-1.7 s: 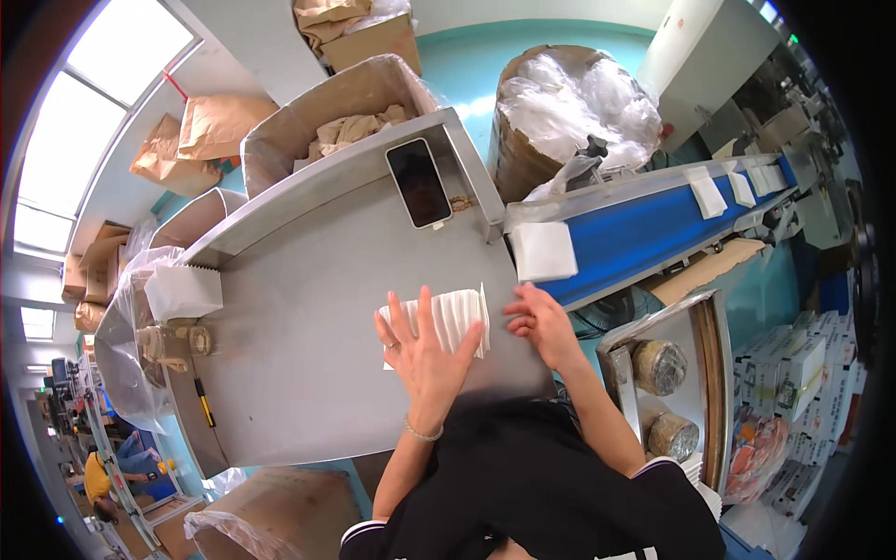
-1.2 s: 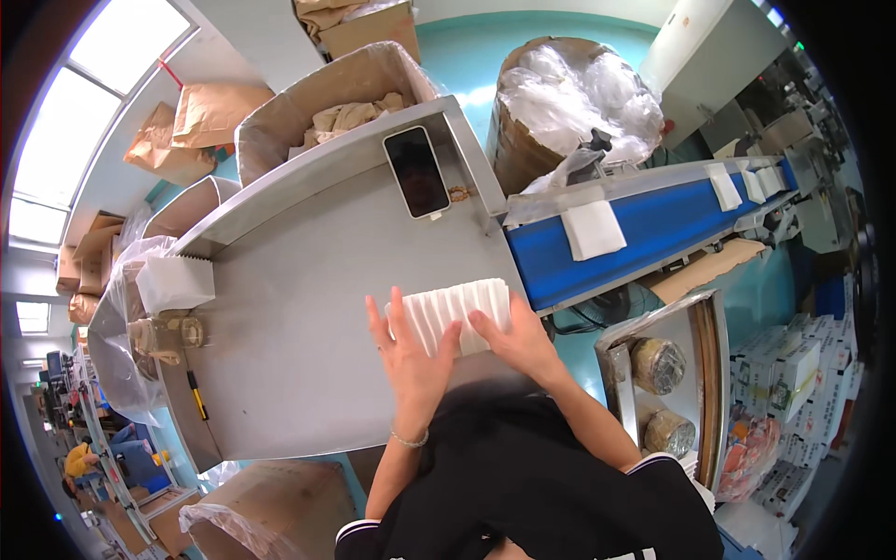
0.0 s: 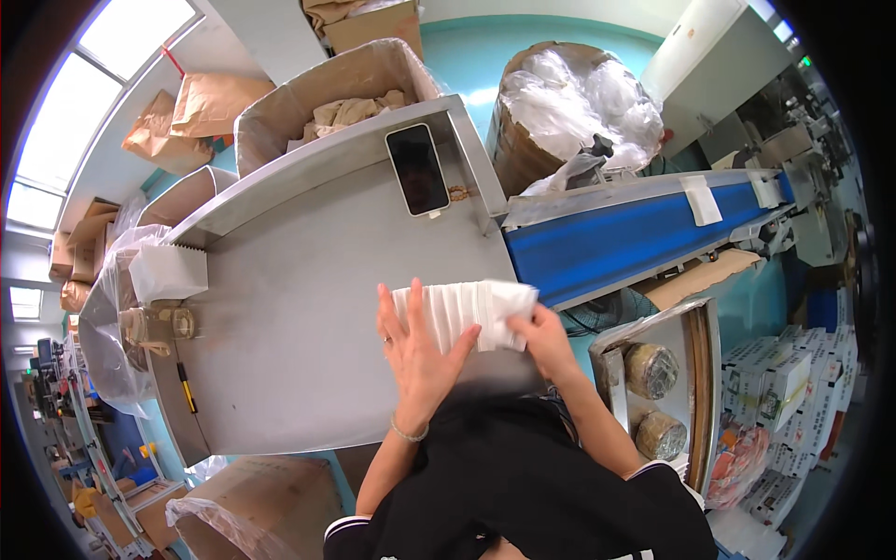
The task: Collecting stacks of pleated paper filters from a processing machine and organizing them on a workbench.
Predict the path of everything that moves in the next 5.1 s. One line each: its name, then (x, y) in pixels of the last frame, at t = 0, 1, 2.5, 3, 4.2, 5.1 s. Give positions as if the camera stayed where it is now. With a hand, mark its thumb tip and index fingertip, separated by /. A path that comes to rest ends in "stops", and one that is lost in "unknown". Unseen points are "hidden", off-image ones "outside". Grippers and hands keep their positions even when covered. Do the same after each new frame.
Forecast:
short stack of white paper filters: (448, 316) (455, 313) (453, 312) (458, 311) (480, 319) hidden
left hand: (471, 330)/(414, 283) (476, 332)/(421, 282) (478, 336)/(419, 293) (479, 336)/(434, 294) (495, 353)/(469, 307) (614, 398)/(635, 367)
right hand: (514, 303)/(506, 297) (507, 296)/(503, 292) (521, 295)/(510, 291) (517, 297)/(509, 295) (482, 312)/(476, 313) (618, 464)/(620, 458)

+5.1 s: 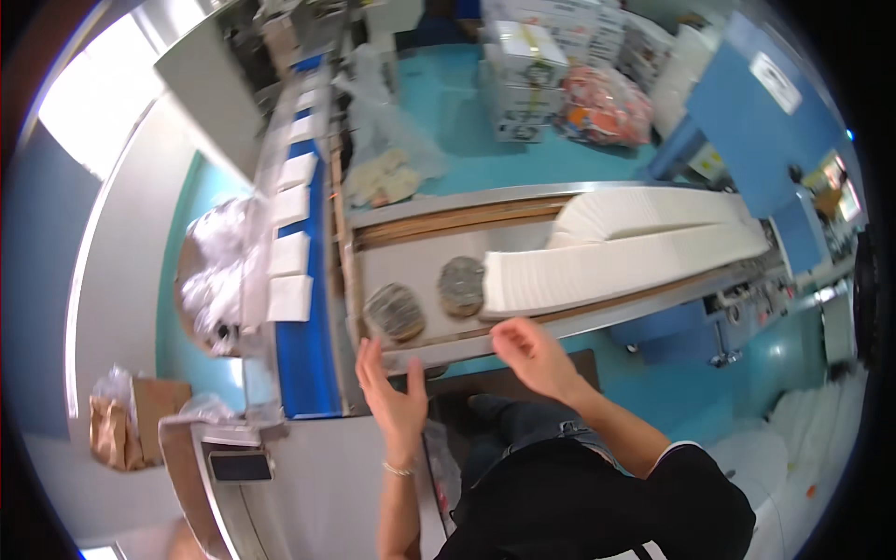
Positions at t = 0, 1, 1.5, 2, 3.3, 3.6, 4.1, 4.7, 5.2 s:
long stack of white paper filters: (602, 273) (602, 273) (602, 273) (582, 289) (513, 290) (416, 397) (402, 526) (357, 525) (354, 530)
tape-wrapped cylindrical weight: (395, 312) (527, 230) (540, 232) stops
tape-wrapped cylindrical weight: (462, 286) (462, 286) (437, 281) (447, 240) (447, 240) (447, 240) (447, 240) (447, 240) (556, 280)
left hand: (413, 362)/(382, 341) (511, 235)/(492, 225) (422, 303)/(430, 324) (433, 290)/(427, 287) (395, 333)/(370, 310) (357, 535)/(327, 525) outside (453, 541)/(452, 528) (468, 528)/(426, 527)
right hand: (495, 350)/(494, 342) (547, 242)/(554, 223) (708, 260)/(716, 256) (705, 256)/(709, 253) (659, 252)/(661, 229) (516, 275)/(496, 222) (307, 506)/(280, 493) (367, 298)/(366, 272) (540, 296)/(557, 252)

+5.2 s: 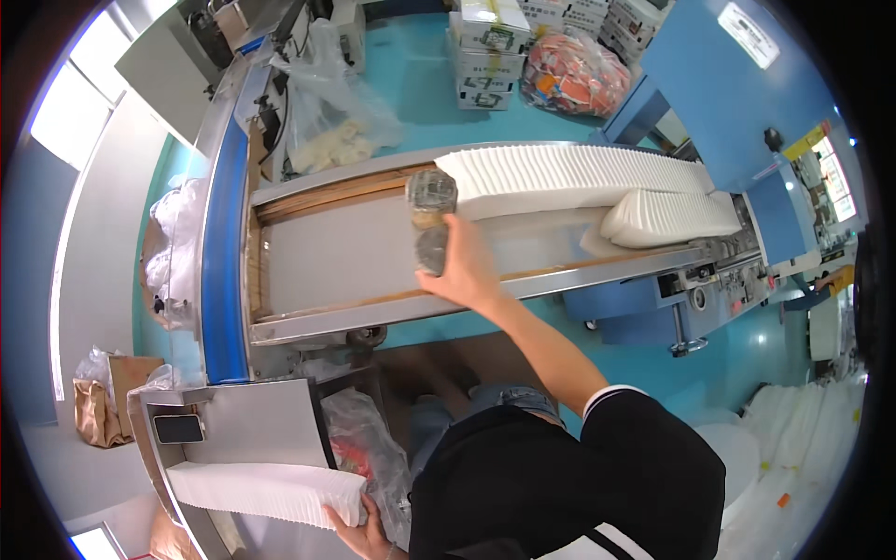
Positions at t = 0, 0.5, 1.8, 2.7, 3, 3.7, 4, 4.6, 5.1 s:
long stack of white paper filters: (269, 493) (267, 495) (268, 475) (300, 511) (297, 504) stops
tape-wrapped cylindrical weight: (434, 249) (396, 231) stops
left hand: (366, 502)/(327, 496) (328, 507)/(327, 494) (188, 470)/(181, 484) outside outside outside outside outside outside
right hand: (425, 266)/(443, 218) (514, 274)/(530, 243) (332, 446)/(346, 422) (244, 401)/(258, 406) (240, 399)/(251, 397) (242, 381)/(248, 382) (246, 394)/(255, 395) (252, 392)/(263, 396) (238, 405)/(248, 405)

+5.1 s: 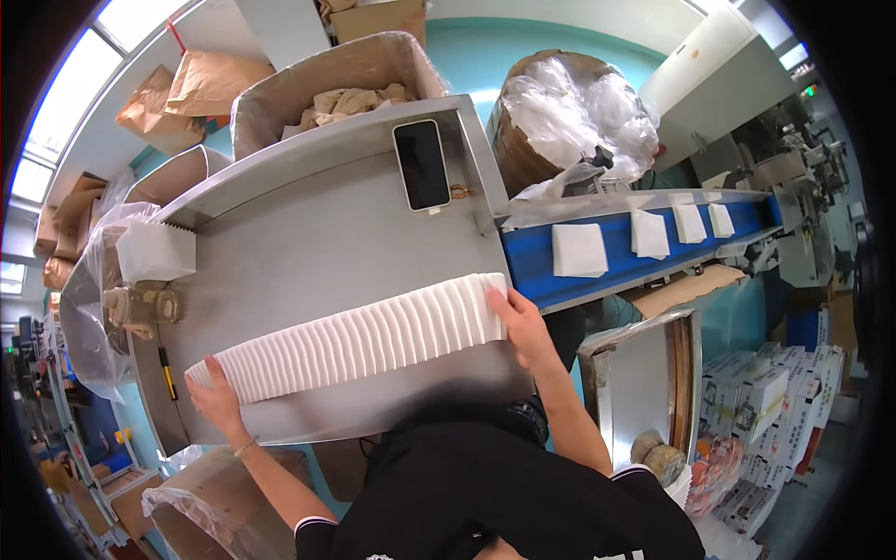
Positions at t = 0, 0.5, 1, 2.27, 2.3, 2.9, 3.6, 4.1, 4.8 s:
long stack of white paper filters: (353, 344) (353, 342) (358, 337) (361, 335) (360, 336) (359, 334) (369, 331) stops
left hand: (209, 360)/(186, 374) (213, 357)/(188, 373) (216, 353)/(191, 368) (226, 347)/(197, 362) (226, 348)/(197, 362) (232, 345)/(202, 359) (242, 340)/(209, 353) (243, 338)/(212, 352) (249, 334)/(216, 347)
right hand: (493, 294)/(485, 295) (495, 299)/(487, 293) (511, 292)/(502, 290) (501, 302)/(490, 300) (507, 302)/(496, 300) (515, 305)/(506, 298) (517, 288)/(507, 284) (513, 311)/(504, 302) (524, 296)/(513, 292)

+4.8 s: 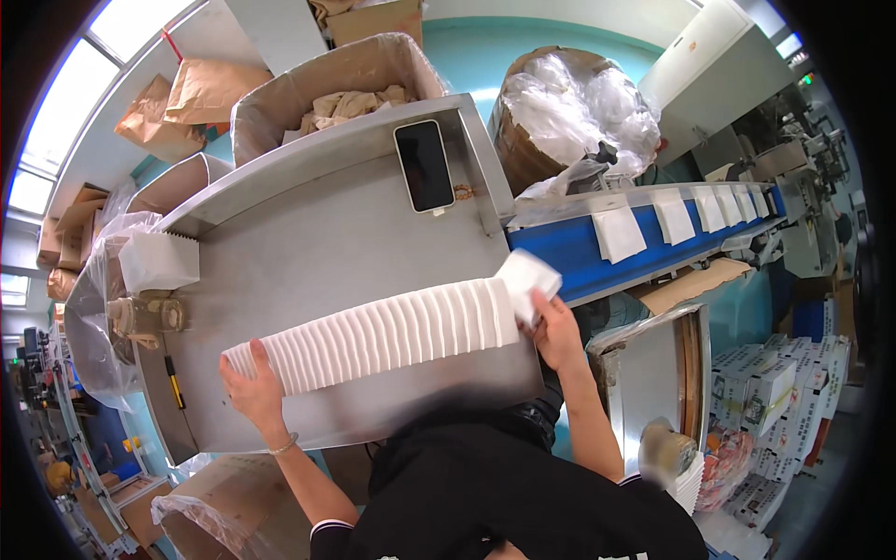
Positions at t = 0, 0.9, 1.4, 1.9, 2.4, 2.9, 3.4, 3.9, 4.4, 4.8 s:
left hand: (254, 343)/(222, 357) (265, 338)/(231, 348) (265, 336)/(231, 347) (271, 335)/(235, 344) (272, 333)/(235, 342) (275, 332)/(238, 341) (279, 331)/(242, 339) stops
right hand: (530, 295)/(519, 291) (489, 299)/(486, 294) (508, 319)/(492, 321) (483, 306)/(481, 303) (529, 299)/(518, 295) (501, 315)/(486, 314) (484, 309)/(475, 302) (508, 318)/(499, 313) (479, 310)/(474, 307) (488, 302)/(483, 308)

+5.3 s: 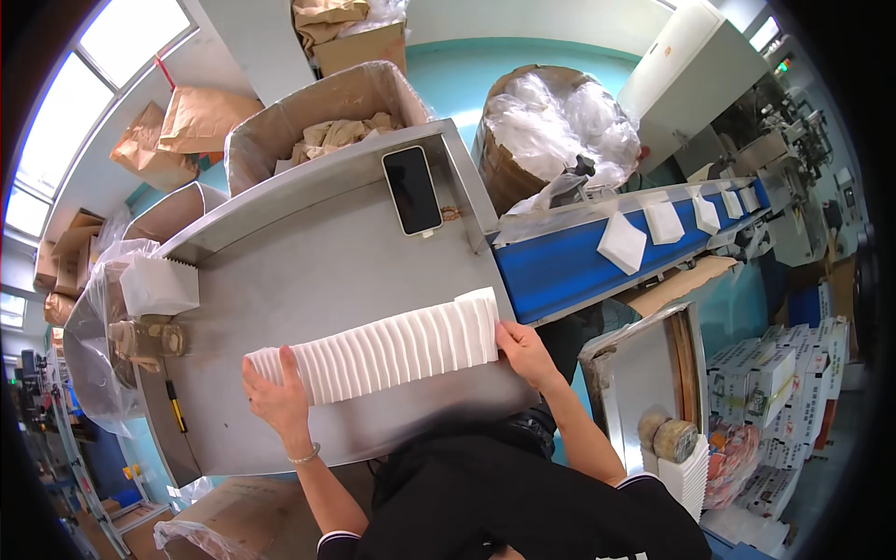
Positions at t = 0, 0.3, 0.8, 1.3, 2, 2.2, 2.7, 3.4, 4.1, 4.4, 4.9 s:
left hand: (283, 350)/(245, 358) (283, 351)/(245, 359) (283, 350)/(246, 357) (283, 348)/(246, 356) (289, 347)/(250, 352) (293, 347)/(252, 351) (296, 344)/(255, 349) (306, 348)/(262, 348) (309, 344)/(266, 345) (311, 344)/(268, 344) (316, 342)/(272, 341)
right hand: (495, 323)/(483, 335) (495, 332)/(502, 337) (488, 314)/(476, 320) (489, 325)/(475, 330) (489, 325)/(479, 323) (498, 307)/(487, 307) (484, 339)/(470, 340) (479, 326)/(467, 326) (478, 328)/(462, 330) (488, 333)/(475, 334) (475, 333)/(461, 336)

